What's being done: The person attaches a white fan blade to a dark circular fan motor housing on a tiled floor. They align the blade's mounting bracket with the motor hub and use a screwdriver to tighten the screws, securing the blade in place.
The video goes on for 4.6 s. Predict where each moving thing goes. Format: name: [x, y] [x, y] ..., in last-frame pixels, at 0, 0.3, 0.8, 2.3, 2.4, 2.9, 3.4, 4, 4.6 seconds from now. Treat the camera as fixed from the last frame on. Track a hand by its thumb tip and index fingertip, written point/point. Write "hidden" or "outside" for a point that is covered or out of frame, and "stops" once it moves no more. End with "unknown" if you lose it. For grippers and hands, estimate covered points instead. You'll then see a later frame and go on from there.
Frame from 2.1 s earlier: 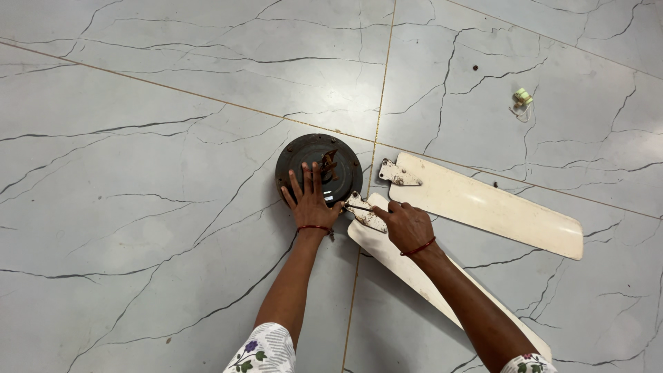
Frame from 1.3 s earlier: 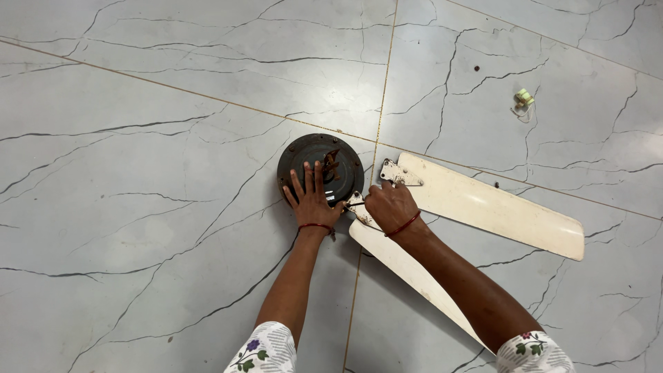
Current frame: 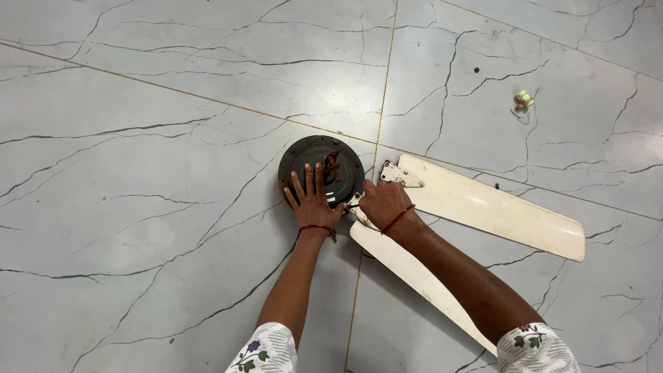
right hand: [378, 206]/[380, 207] [371, 201]/[374, 201] [368, 202]/[368, 196] [370, 201]/[366, 199] [371, 198]/[367, 197] [368, 198]/[368, 194] [369, 196]/[368, 193] [369, 197]/[371, 196] [372, 195]/[374, 196]

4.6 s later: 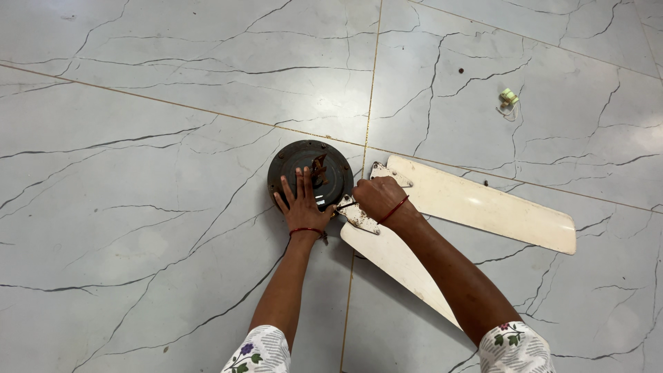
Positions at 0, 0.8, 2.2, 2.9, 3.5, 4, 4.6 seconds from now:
left hand: [335, 209]/[305, 168] [335, 209]/[305, 167] [335, 209]/[306, 168] [333, 209]/[304, 170] [335, 193]/[330, 163] [330, 182]/[334, 161] [336, 194]/[338, 154]

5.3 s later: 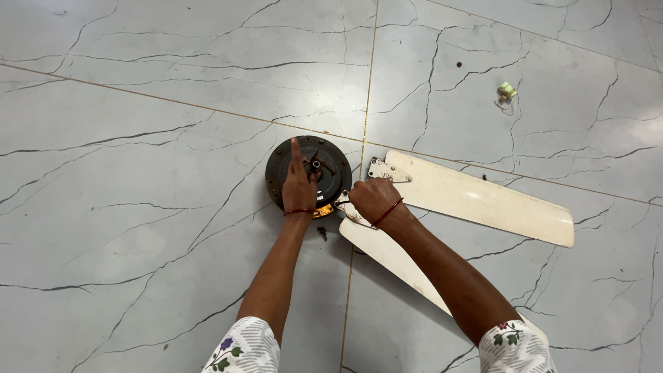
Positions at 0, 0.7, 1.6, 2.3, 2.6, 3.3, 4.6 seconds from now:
left hand: [313, 173]/[292, 142] [335, 192]/[311, 172] [334, 193]/[312, 172] [334, 193]/[311, 172] [333, 195]/[307, 168] [334, 194]/[307, 161] [335, 194]/[307, 161]

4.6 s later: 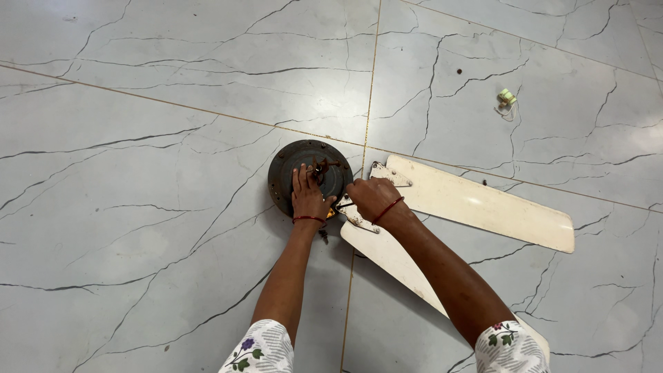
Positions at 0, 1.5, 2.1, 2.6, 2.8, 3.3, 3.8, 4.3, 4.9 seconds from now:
right hand: [364, 198]/[361, 196] [363, 197]/[367, 201] [363, 203]/[362, 195] [370, 214]/[371, 211] [368, 216]/[369, 213] [375, 217]/[373, 214] [379, 214]/[376, 212] [377, 211]/[371, 210] [375, 203]/[374, 203]

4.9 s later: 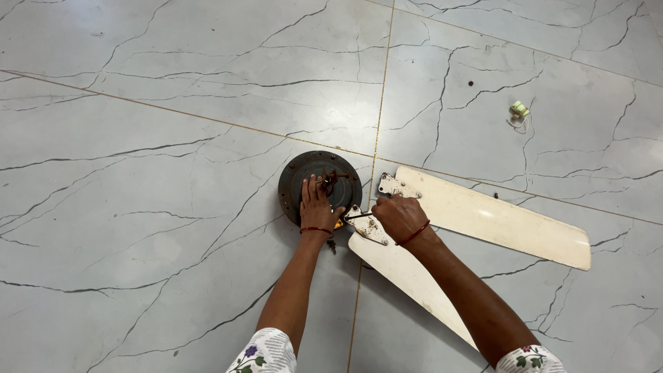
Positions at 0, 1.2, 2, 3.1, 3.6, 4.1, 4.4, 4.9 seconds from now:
dark-shafted screwdriver: [369, 214] [362, 215] [360, 216] [365, 214] [361, 211] [354, 212] stops
right hand: [384, 213]/[383, 213] [374, 213]/[376, 216] [373, 211]/[372, 210] [383, 212]/[377, 206] [374, 206]/[374, 206] [371, 206]/[372, 207] [363, 207]/[365, 206] [368, 212]/[369, 210]

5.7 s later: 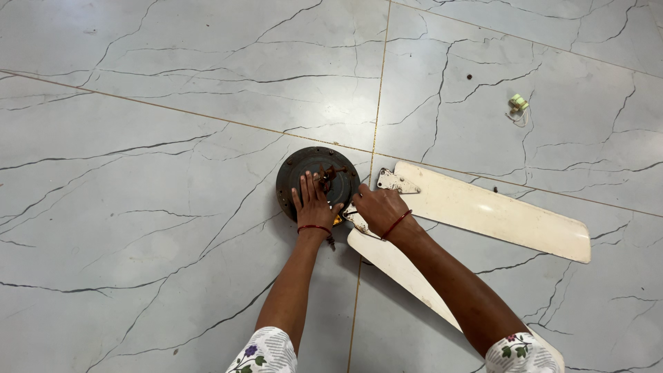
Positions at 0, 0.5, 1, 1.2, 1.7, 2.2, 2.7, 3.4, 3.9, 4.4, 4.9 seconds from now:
dark-shafted screwdriver: [355, 211] [357, 212] [351, 214] [350, 209] [348, 212] [350, 213] [358, 212] [356, 213] [354, 213] [352, 214] [368, 218]
right hand: [372, 210]/[368, 203] [374, 209]/[372, 209] [366, 210]/[364, 207] [361, 213]/[362, 212] [362, 210]/[365, 211] [364, 212]/[368, 210] [370, 214]/[376, 216] [371, 211]/[370, 212] [371, 212]/[372, 210] [369, 215]/[369, 217] [383, 223]/[381, 220]

